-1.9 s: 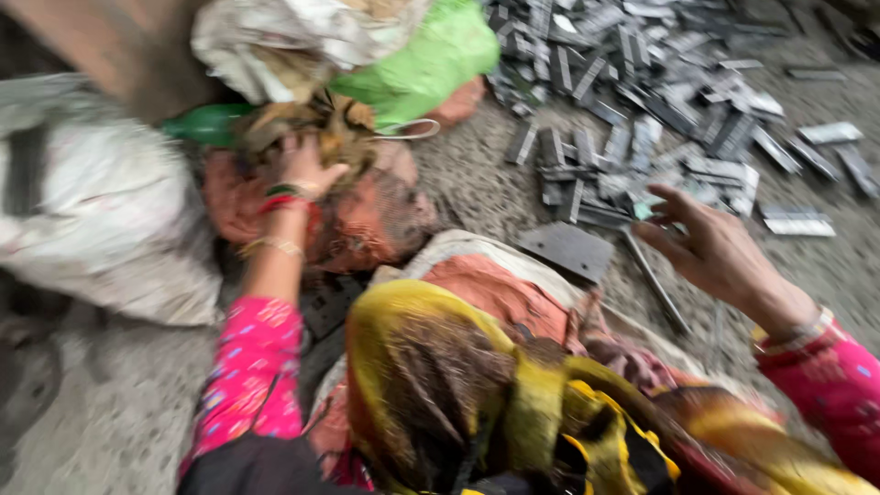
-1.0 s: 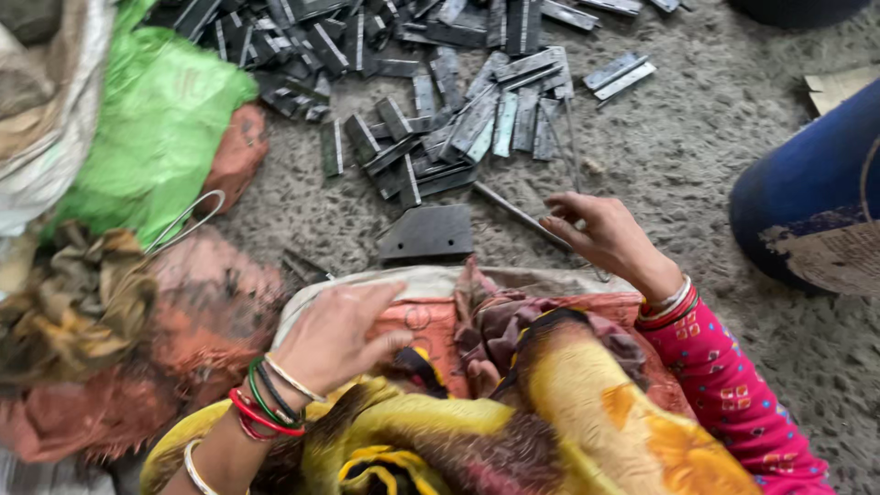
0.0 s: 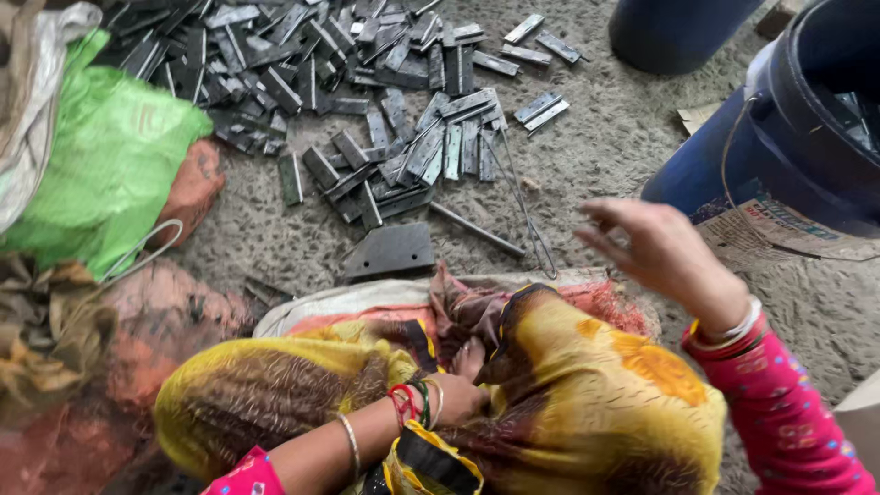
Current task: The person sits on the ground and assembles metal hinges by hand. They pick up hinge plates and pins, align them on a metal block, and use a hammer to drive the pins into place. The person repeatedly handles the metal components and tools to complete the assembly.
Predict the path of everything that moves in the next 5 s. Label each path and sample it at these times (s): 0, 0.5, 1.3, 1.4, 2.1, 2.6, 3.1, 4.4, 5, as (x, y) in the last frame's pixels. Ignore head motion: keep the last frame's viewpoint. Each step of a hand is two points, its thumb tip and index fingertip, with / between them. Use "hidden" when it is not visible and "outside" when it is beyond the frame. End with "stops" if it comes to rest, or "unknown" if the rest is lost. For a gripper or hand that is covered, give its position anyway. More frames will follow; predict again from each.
long bent wire hook: (523, 199) (523, 199) (523, 199) (523, 199) (519, 195) (529, 145) (508, 202) (529, 182) (529, 182)
left hand: (484, 412)/(494, 395) (509, 332)/(505, 298) (507, 322)/(494, 341) (507, 334)/(489, 341) (459, 323)/(440, 310) (460, 302)/(445, 291) (463, 304)/(447, 291) (458, 301)/(442, 287) (443, 253)/(442, 253)
right hand: (577, 240)/(579, 212) (533, 219)/(531, 176) (520, 227)/(522, 191) (525, 200)/(530, 165) (534, 258)/(553, 251) (545, 183)/(547, 165) (539, 264)/(536, 224) (535, 224)/(549, 216) (492, 233)/(497, 237)

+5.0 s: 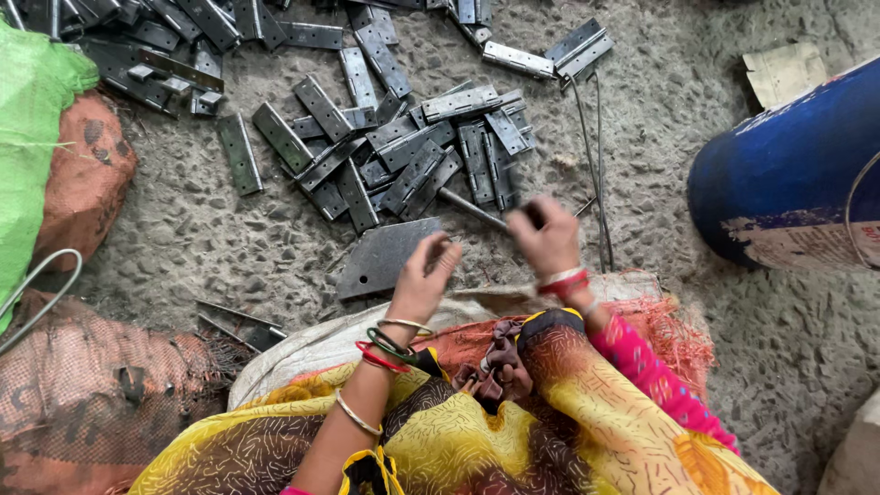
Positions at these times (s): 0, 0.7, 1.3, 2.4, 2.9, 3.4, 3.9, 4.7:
stack of steel hinges: (424, 183) (391, 263) (392, 266) (384, 261) (381, 260) (389, 259) (393, 243) (339, 228)
left hand: (454, 251)/(448, 241) (397, 239)/(399, 228) (405, 241)/(403, 240) (391, 242)/(391, 234) (390, 242)/(389, 232) (392, 233)/(397, 238) (392, 242)/(392, 233) (334, 226)/(355, 193)
right hand: (513, 215)/(519, 220) (496, 191)/(517, 183) (449, 265)/(457, 244) (424, 192)/(406, 160) (434, 198)/(424, 153) (425, 212)/(440, 208) (438, 201)/(427, 171) (462, 177)/(458, 154)

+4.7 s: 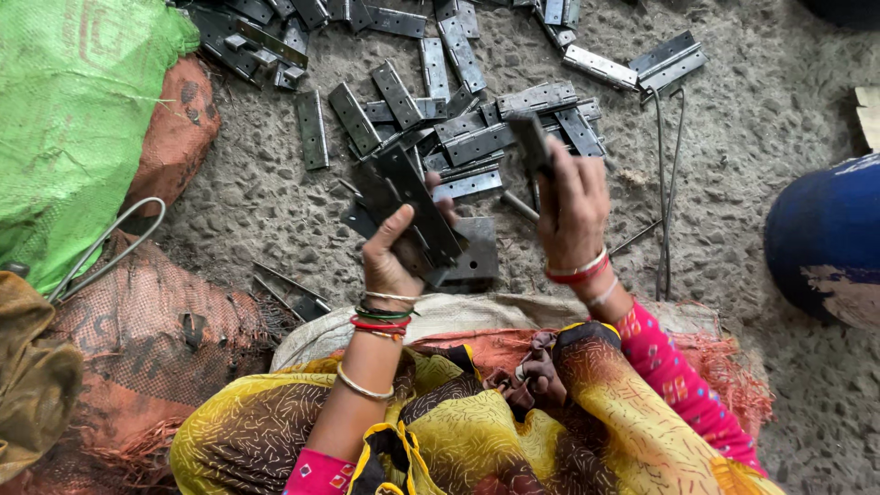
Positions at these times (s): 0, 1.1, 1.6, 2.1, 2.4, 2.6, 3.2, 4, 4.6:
thick steel rod: (533, 214) (533, 214) (533, 214) (533, 214) (533, 214) (533, 214) (533, 214) (533, 214) (549, 233)
stack of steel hinges: (408, 213) (436, 242) (422, 240) (391, 240) (396, 239) (398, 237) (403, 239) (424, 227) (396, 223)
steel hinge: hidden (542, 153) (543, 150) (467, 244) (469, 231) (496, 240) (512, 193) (430, 217) (403, 216)
left hand: (408, 210)/(428, 182) (440, 221)/(455, 213) (422, 215)/(432, 210) (385, 216)/(385, 208) (393, 213)/(392, 206) (395, 213)/(394, 206) (400, 216)/(408, 209) (401, 202)/(433, 208) (379, 199)/(401, 185)
right hand: (530, 178)/(531, 154) (531, 174)/(549, 168) (543, 171)/(550, 157) (485, 259)/(478, 227) (475, 251)/(480, 223) (495, 230)/(495, 232) (501, 230)/(495, 224) (456, 270)/(465, 221) (566, 251)/(579, 234)

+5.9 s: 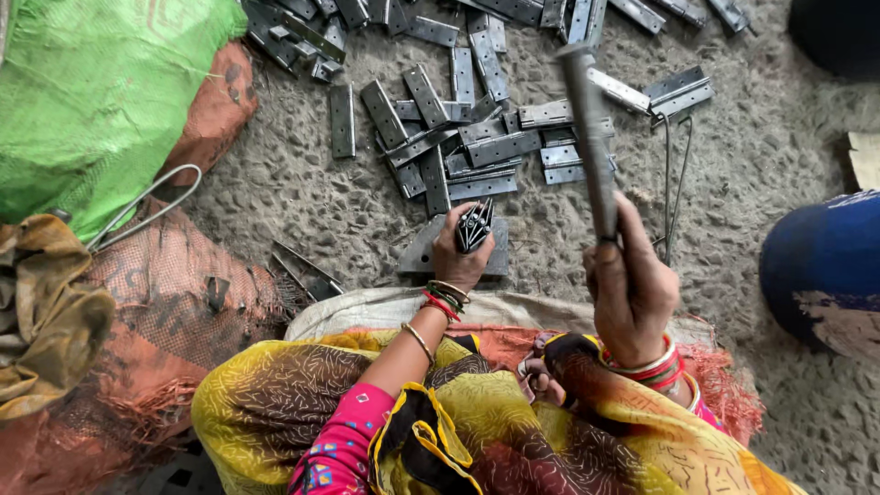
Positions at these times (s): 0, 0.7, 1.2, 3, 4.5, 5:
thick steel rod: (594, 158) (464, 242) (488, 218) (549, 231) stops
flat metal block with holes: (454, 250) (454, 250) (454, 250) (454, 250) (471, 240) (473, 239)
stack of steel hinges: (473, 227) (476, 225) (472, 223) outside hidden hidden
stack of steel hinges: hidden hidden hidden hidden (586, 155) (519, 208)
left hand: (488, 230)/(473, 206) (490, 231)/(475, 205) (489, 228)/(473, 204) (491, 211)/(501, 200) (433, 246)/(404, 229) (431, 263)/(414, 248)
right hand: (596, 254)/(610, 212) (502, 281)/(495, 245) (517, 263)/(519, 227) outside (587, 175)/(598, 170) (528, 223)/(535, 219)

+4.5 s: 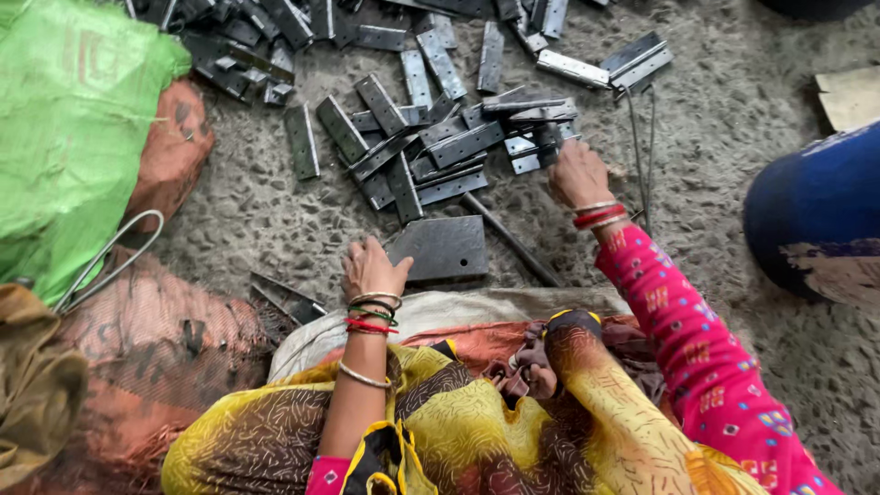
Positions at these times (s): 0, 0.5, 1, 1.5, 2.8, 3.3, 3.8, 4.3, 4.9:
stack of steel hinges: (553, 140) (487, 208) (485, 228) (463, 239) (422, 248) (420, 251) (408, 252) (359, 247) (385, 247)
left hand: (408, 257)/(377, 244) (411, 273)/(392, 261) (443, 236)/(426, 235) (449, 230)/(449, 225) (435, 231)/(437, 225) (437, 232)/(436, 240) (415, 228)/(421, 223) (356, 227)/(357, 229) (387, 219)/(389, 230)
right hand: (557, 160)/(567, 153) (499, 221)/(505, 216) (496, 262)/(508, 243) (494, 235)/(479, 251) (513, 212)/(525, 205) (475, 254)/(482, 251) (469, 215)/(479, 229) (395, 221)/(406, 187) (454, 254)/(462, 242)

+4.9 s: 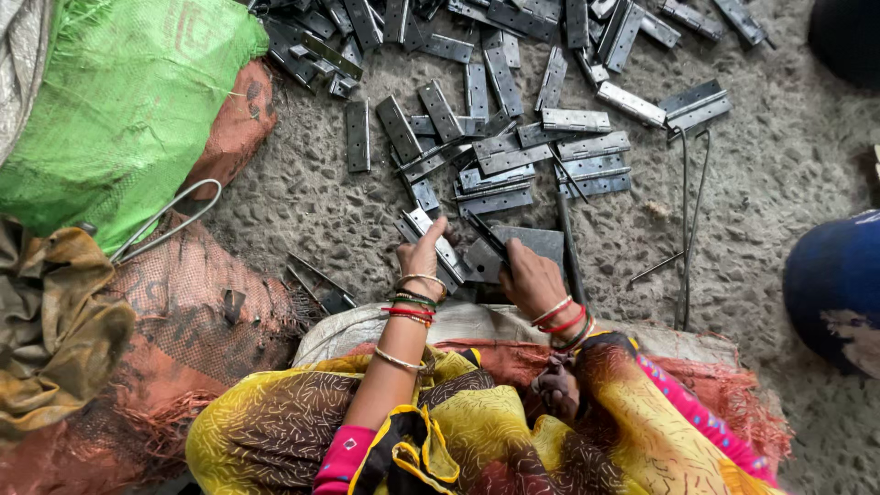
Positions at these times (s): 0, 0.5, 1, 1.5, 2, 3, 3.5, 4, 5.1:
stack of steel hinges: (433, 246) (447, 251) (450, 253) (450, 254) (449, 261) (450, 251) (442, 252) (460, 248) hidden
dark steel hinge: hidden hidden hidden hidden hidden (487, 190) (488, 200) (554, 223) hidden
left hand: (440, 220)/(439, 231) (454, 218)/(443, 234) (461, 230)/(466, 230) (460, 233)/(459, 233) (460, 237)/(464, 235) (452, 232)/(457, 227) (449, 232)/(454, 229) (462, 227)/(471, 223) (524, 243)/(536, 245)
right hand: (501, 264)/(511, 254) (517, 239)/(512, 234) (534, 162)/(528, 148) (524, 157)/(528, 157) (522, 175)/(519, 164) (519, 196)/(516, 183) (517, 210)/(518, 206) (604, 257)/(614, 253) outside

